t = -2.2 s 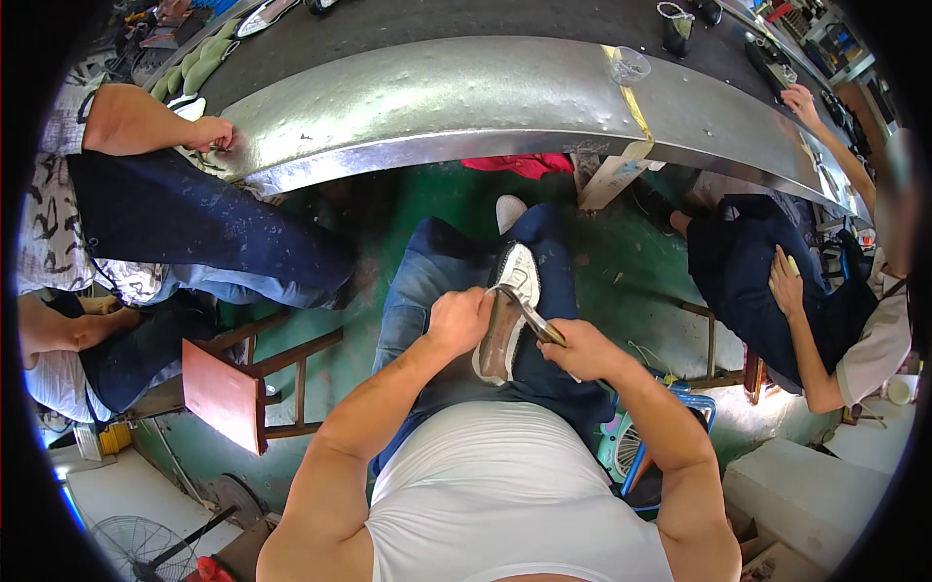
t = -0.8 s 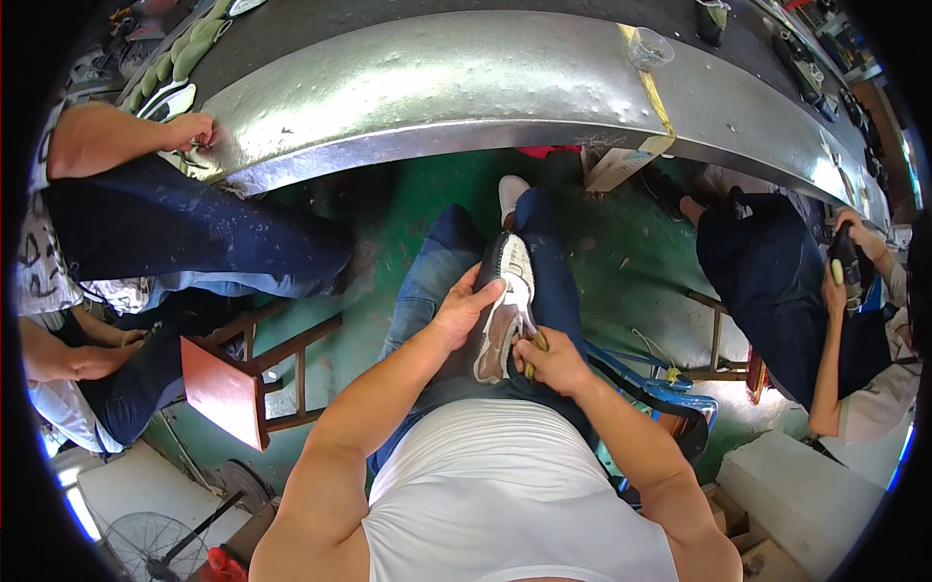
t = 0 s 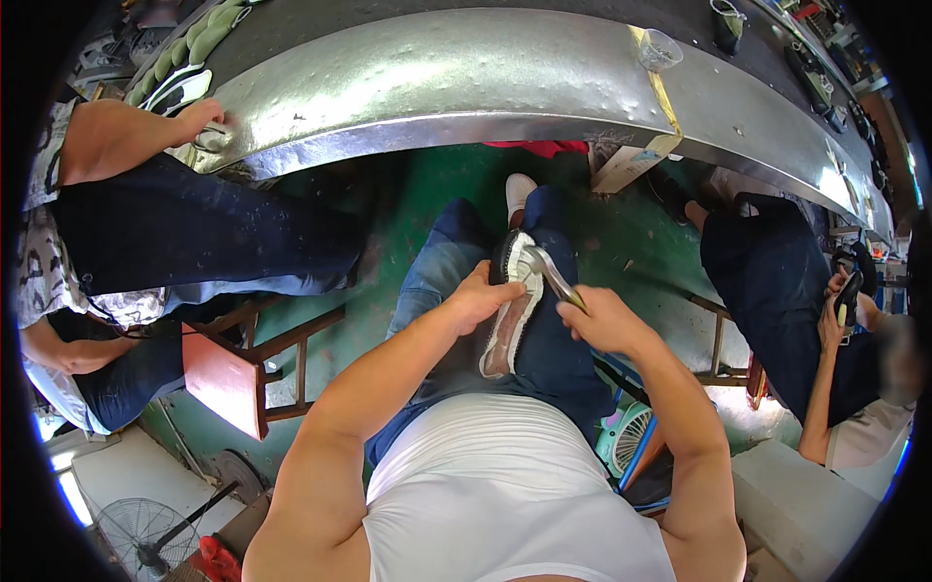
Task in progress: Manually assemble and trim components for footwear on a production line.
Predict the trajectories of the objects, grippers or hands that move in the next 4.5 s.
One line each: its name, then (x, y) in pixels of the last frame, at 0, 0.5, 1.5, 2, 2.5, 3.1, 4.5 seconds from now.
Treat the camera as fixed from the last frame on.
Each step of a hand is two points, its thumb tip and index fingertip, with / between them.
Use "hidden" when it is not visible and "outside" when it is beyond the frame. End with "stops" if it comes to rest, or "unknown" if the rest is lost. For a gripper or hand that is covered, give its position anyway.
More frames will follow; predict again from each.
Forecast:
metal lasting pliers: (558, 282) (545, 339) (543, 325) (542, 336) (584, 332) (559, 330) (560, 284)
black loafer on green last: (510, 303) (519, 303) (522, 303) (519, 301) (478, 286) (471, 323) (501, 292)
left hand: (524, 284)/(507, 269) (528, 298)/(506, 265) (522, 327)/(482, 271) (516, 325)/(478, 278) (437, 297)/(439, 267) (443, 355)/(440, 311) (509, 328)/(481, 299)
right hand: (562, 309)/(574, 315) (561, 365)/(567, 352) (551, 344)/(564, 341) (553, 362)/(561, 362) (575, 357)/(570, 355) (556, 362)/(561, 356) (546, 293)/(542, 302)

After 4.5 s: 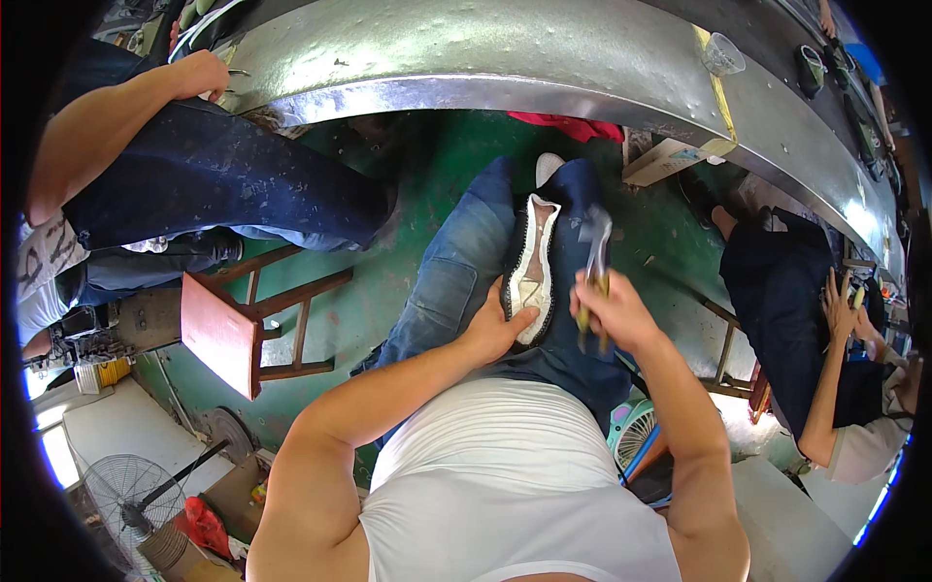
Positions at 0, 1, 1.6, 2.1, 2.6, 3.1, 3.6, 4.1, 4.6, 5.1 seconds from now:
metal lasting pliers: (596, 269) (568, 342) (561, 281) (612, 302) (646, 245) (594, 142) (662, 105) (646, 123) (653, 140) (644, 108)
black loafer on green last: (530, 271) (543, 278) (541, 276) (540, 279) (588, 291) (525, 162) outside outside stops
left hand: (535, 309)/(507, 275) (548, 289)/(510, 268) (544, 299)/(512, 267) (535, 310)/(519, 262) (569, 351)/(520, 228) (545, 177)/(477, 118) outside outside outside outside
right hand: (581, 277)/(575, 285) (561, 362)/(559, 369) (566, 301)/(575, 310) (605, 306)/(595, 321) (611, 275)/(601, 257) (570, 182)/(583, 154) (661, 122)/(685, 107) (662, 148)/(682, 116) (658, 146)/(682, 123) (645, 133)/(672, 108)

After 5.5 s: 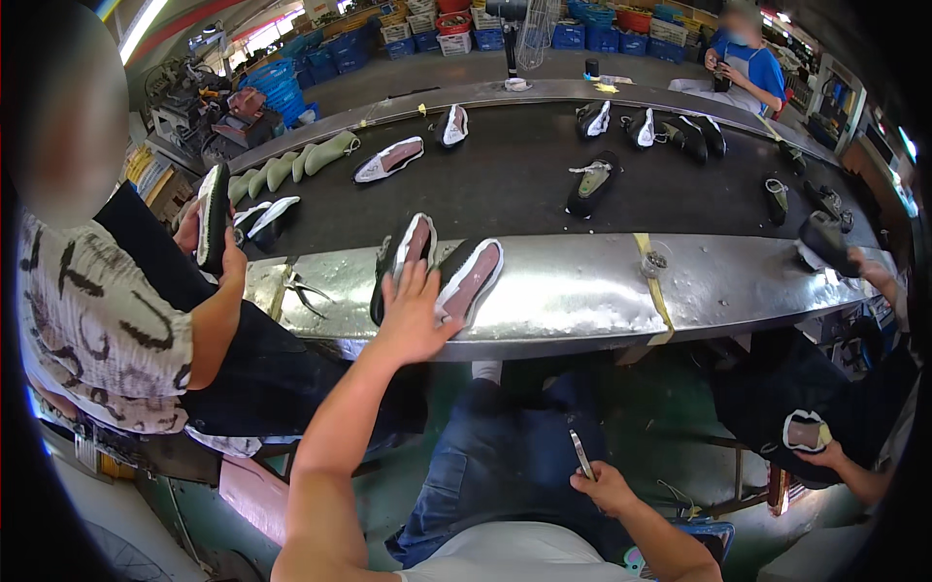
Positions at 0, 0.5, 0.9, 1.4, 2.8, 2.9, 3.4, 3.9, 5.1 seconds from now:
metal lasting pliers: (581, 454) (602, 471) (568, 483) (539, 470) (547, 464) (547, 462) (545, 451) (543, 442) (580, 447)
black loafer with white lining: (467, 282) (467, 318) (514, 476) (511, 476) (522, 496) (521, 495) (518, 488) (520, 479) (548, 464)
left hand: (455, 320)/(431, 271) (503, 282)/(490, 250) (516, 450)/(503, 412) (503, 447)/(502, 419) (525, 524)/(515, 470) (525, 524)/(513, 468) (530, 517)/(512, 463) (527, 506)/(514, 454) (532, 459)/(539, 450)
right hand: (572, 482)/(579, 475) (589, 495)/(588, 480) (569, 509)/(566, 499) (540, 489)/(538, 495) (536, 490)/(537, 467) (536, 489)/(537, 466) (533, 479)/(536, 460) (527, 484)/(535, 451) (561, 473)/(569, 457)

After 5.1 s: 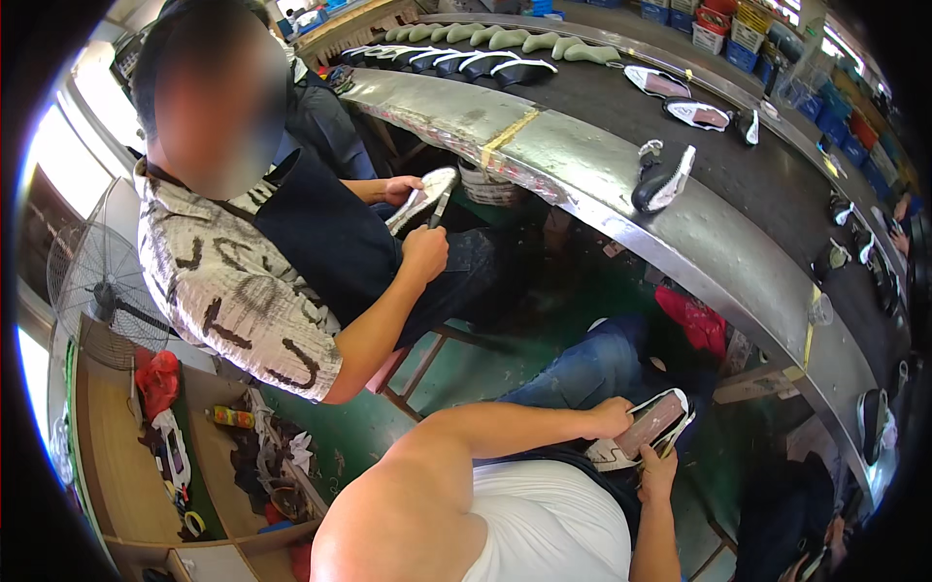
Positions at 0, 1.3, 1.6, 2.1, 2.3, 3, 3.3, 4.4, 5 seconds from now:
metal lasting pliers: (673, 435) (625, 482) (622, 482) (649, 466) (667, 460) (638, 471) (621, 484) (656, 500) (643, 483)
black loafer with white lining: (641, 431) (627, 456) (626, 443) (638, 450) (637, 447) (625, 454) (626, 457) (634, 452) (638, 457)
left hand: (631, 417)/(638, 413) (606, 448)/(611, 439) (605, 429)/(605, 422) (620, 457)/(638, 435) (623, 458)/(641, 436) (597, 468)/(599, 435) (593, 478)/(604, 435) (675, 442)/(683, 412) (633, 447)/(627, 443)
right hand: (644, 446)/(656, 437) (635, 513)/(641, 501) (620, 507)/(632, 494) (647, 489)/(655, 482) (657, 483)/(663, 481) (632, 491)/(630, 502) (617, 502)/(621, 507) (638, 516)/(638, 507) (631, 510)/(633, 505)

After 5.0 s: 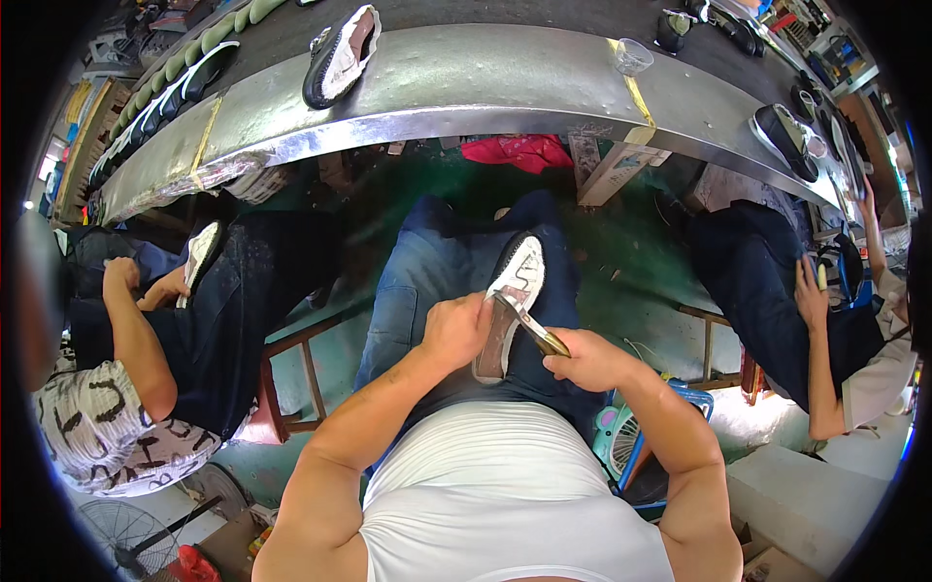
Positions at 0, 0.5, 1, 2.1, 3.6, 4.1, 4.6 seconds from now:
metal lasting pliers: (534, 327) (529, 311) (536, 305) (523, 284) (535, 371) (526, 345) (569, 327)
black loafer with white lining: (508, 307) (503, 306) (501, 301) (503, 303) (513, 306) (513, 300) (497, 229)
left hand: (491, 302)/(485, 302) (482, 285)/(493, 272) (496, 288)/(486, 262) (501, 300)/(477, 263) (511, 322)/(489, 283) (499, 357)/(481, 296) (503, 214)/(505, 197)
right hand: (544, 363)/(546, 355) (540, 335)/(550, 328) (535, 331)/(539, 329) (533, 300)/(547, 304) (548, 388)/(559, 381) (539, 363)/(554, 357) (570, 341)/(562, 350)

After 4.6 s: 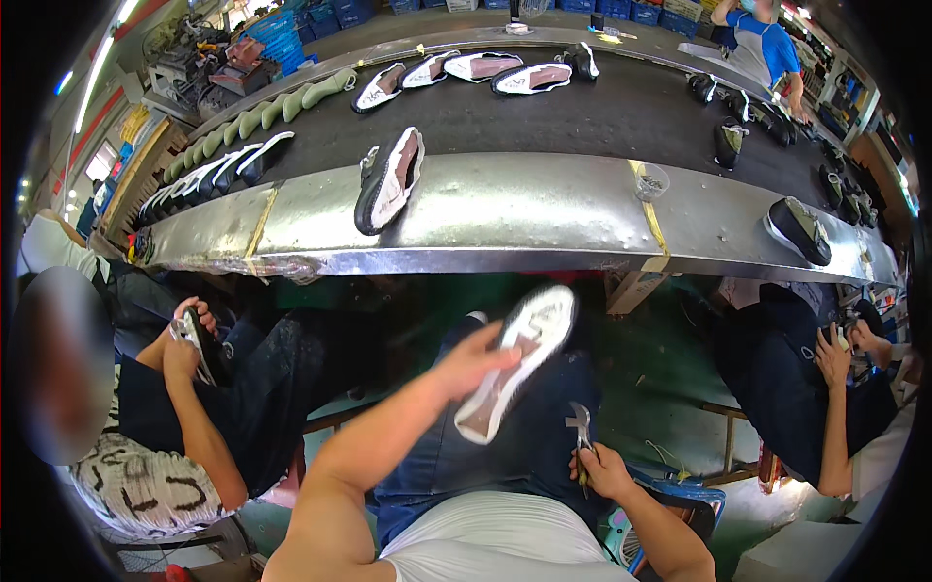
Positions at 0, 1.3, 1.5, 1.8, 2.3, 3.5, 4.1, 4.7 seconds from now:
metal lasting pliers: (582, 439) (571, 370) (568, 372) (561, 375) (563, 427) (525, 405) (519, 412) (529, 383)
black loafer with white lining: (517, 362) (524, 121) stops
black loafer with white lining: (379, 87) (390, 90) (391, 95) (368, 89) (422, 260) (487, 414) (491, 412) (497, 405)
left hand: (522, 350)/(527, 329) (378, 103)/(348, 102) (391, 107)/(376, 117) (369, 86)/(371, 102) (418, 323)/(395, 273) (484, 379)/(488, 348) (486, 373)/(488, 345) (489, 365)/(492, 340)
right hand: (582, 452)/(575, 459) (573, 360)/(560, 376) (571, 361)/(558, 376) (568, 377)/(555, 393) (568, 432)/(554, 444) (525, 436)/(518, 426) (517, 437)/(508, 431) (533, 403)/(537, 390)

